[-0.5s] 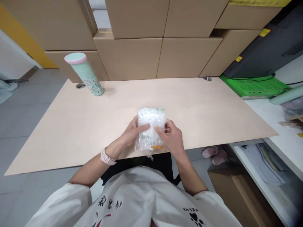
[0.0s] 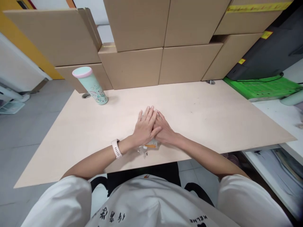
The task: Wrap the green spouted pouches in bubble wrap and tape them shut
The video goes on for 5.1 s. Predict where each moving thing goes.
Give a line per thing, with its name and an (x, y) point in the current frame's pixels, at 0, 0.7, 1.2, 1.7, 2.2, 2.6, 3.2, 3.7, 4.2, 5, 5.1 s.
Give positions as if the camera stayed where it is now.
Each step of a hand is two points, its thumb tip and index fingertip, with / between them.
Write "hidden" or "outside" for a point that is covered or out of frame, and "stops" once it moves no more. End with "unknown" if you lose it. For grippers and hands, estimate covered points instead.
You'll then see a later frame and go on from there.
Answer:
green spouted pouch: hidden hidden (150, 128) (147, 125) (144, 130) (146, 128) (170, 129) (146, 130) (142, 134) (133, 136) (133, 136)
bubble wrap sheet with tape: (149, 145) (150, 145) (150, 131) (150, 124) (150, 124) (149, 108) (176, 116) (164, 119) (166, 120) (164, 122) (164, 122)
left hand: (160, 127)/(160, 110) (160, 129)/(160, 115) (146, 125)/(143, 114) (143, 125)/(140, 114) (137, 123)/(142, 117) (141, 129)/(136, 117) (145, 133)/(145, 124) (126, 119)/(124, 113) (133, 119)/(139, 120) (123, 122)/(119, 115) (124, 126)/(118, 118)
right hand: (147, 129)/(141, 117) (145, 131)/(140, 118) (154, 119)/(158, 120) (154, 115)/(150, 114) (149, 133)/(154, 118) (171, 116)/(169, 112) (170, 125)/(179, 119) (158, 126)/(155, 123) (145, 135)/(139, 128) (137, 144)/(134, 131) (137, 144)/(134, 131)

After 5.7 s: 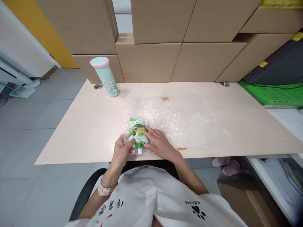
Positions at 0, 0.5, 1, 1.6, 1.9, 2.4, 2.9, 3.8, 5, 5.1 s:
green spouted pouch: (138, 133) (146, 136) (147, 136) (147, 137) (168, 133) (173, 131) (175, 131) (185, 130) (179, 145) (179, 145)
bubble wrap sheet with tape: (172, 124) (171, 127) (173, 127) (172, 127) (178, 122) (182, 121) (184, 122) (181, 120) (183, 134) (183, 135)
left hand: (136, 138)/(130, 137) (154, 147)/(156, 145) (155, 152)/(160, 151) (136, 145)/(132, 133) (167, 161)/(174, 144) (180, 159)/(187, 144) (168, 143)/(162, 129) (186, 158)/(196, 145) (173, 162)/(180, 164) (173, 163)/(180, 165)
right hand: (145, 144)/(141, 131) (165, 138)/(163, 135) (159, 143)/(152, 140) (149, 165)/(149, 139) (165, 151)/(160, 144) (193, 151)/(188, 147) (176, 154)/(179, 139) (211, 150)/(206, 151) (181, 164)/(174, 163) (183, 165)/(174, 164)

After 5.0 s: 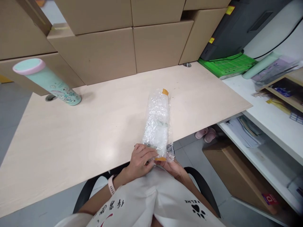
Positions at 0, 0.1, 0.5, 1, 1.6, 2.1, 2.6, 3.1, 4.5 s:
green spouted pouch: (156, 137) (156, 137) (157, 138) (159, 148) (156, 150) (137, 121) (135, 119) (134, 119) (134, 124)
bubble wrap sheet with tape: (158, 125) (158, 126) (158, 126) (160, 131) (157, 153) (136, 122) (134, 122) (135, 122) (151, 88)
left hand: (152, 156)/(158, 156) (153, 157)/(158, 157) (151, 157)/(157, 159) (133, 140)/(149, 130) (144, 147)/(155, 128) (133, 114)/(125, 104) (138, 126)/(133, 109) (129, 123)/(129, 112) (113, 117)/(105, 108)
right hand: (161, 154)/(156, 155) (162, 155)/(156, 156) (162, 151)/(158, 150) (163, 162)/(161, 153) (164, 167)/(163, 160) (143, 126)/(147, 108) (136, 128)/(130, 105) (142, 109)/(143, 109) (188, 56)/(189, 57)

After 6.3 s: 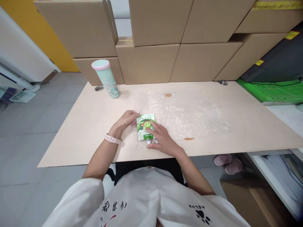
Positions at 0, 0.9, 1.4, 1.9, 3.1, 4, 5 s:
green spouted pouch: hidden (168, 123) (168, 124) (167, 125) (174, 124) (179, 126) (181, 126)
bubble wrap sheet with tape: (179, 117) (189, 114) (189, 114) (188, 114) (187, 117) (183, 117) (184, 117)
left hand: (142, 116)/(139, 118) (176, 143)/(180, 135) (178, 142)/(180, 136) (166, 137)/(161, 128) (175, 142)/(180, 134) (182, 144)/(189, 138) (189, 149)/(192, 140)

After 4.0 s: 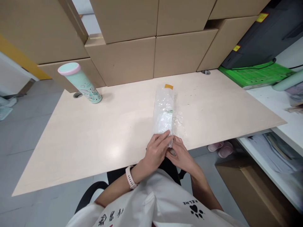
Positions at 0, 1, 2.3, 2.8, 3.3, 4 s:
green spouted pouch: (164, 124) (167, 124) (166, 124) (164, 124) (155, 150) (144, 122)
bubble wrap sheet with tape: (167, 115) (168, 115) (166, 115) (162, 114) (146, 132) (144, 124)
left hand: (167, 144)/(174, 136) (177, 146)/(179, 136) (167, 142)/(166, 136) (162, 144)/(164, 137) (138, 130)/(145, 117) (142, 116)/(138, 109)
right hand: (165, 149)/(159, 144) (178, 136)/(173, 132) (184, 134)/(179, 132) (167, 127)/(174, 113) (164, 148)/(162, 124) (149, 122)/(151, 110)

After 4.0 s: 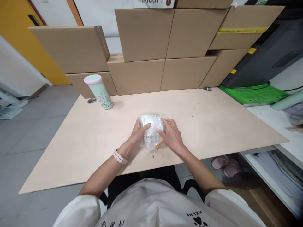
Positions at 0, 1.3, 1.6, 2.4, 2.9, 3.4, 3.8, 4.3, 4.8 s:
green spouted pouch: (152, 129) (150, 122) (153, 130) (159, 126) (143, 129) (150, 128) (135, 129) (142, 133) (144, 135)
bubble wrap sheet with tape: (153, 131) (151, 123) (149, 110) (161, 116) (159, 121) (171, 123) (169, 123) (174, 126) (176, 125)
left hand: (152, 123)/(147, 116) (141, 122)/(140, 118) (138, 120)/(138, 119) (146, 122)/(147, 121) (130, 119)/(129, 113) (144, 124)/(141, 117) (135, 117)/(134, 118) (137, 126)/(133, 122) (138, 124)/(134, 124)
right hand: (158, 129)/(160, 118) (157, 115)/(160, 120) (168, 107)/(165, 108) (164, 116)/(165, 124) (154, 128)/(154, 131) (155, 124)/(153, 124) (145, 145)/(137, 138) (151, 137)/(148, 139) (147, 144)/(142, 135)

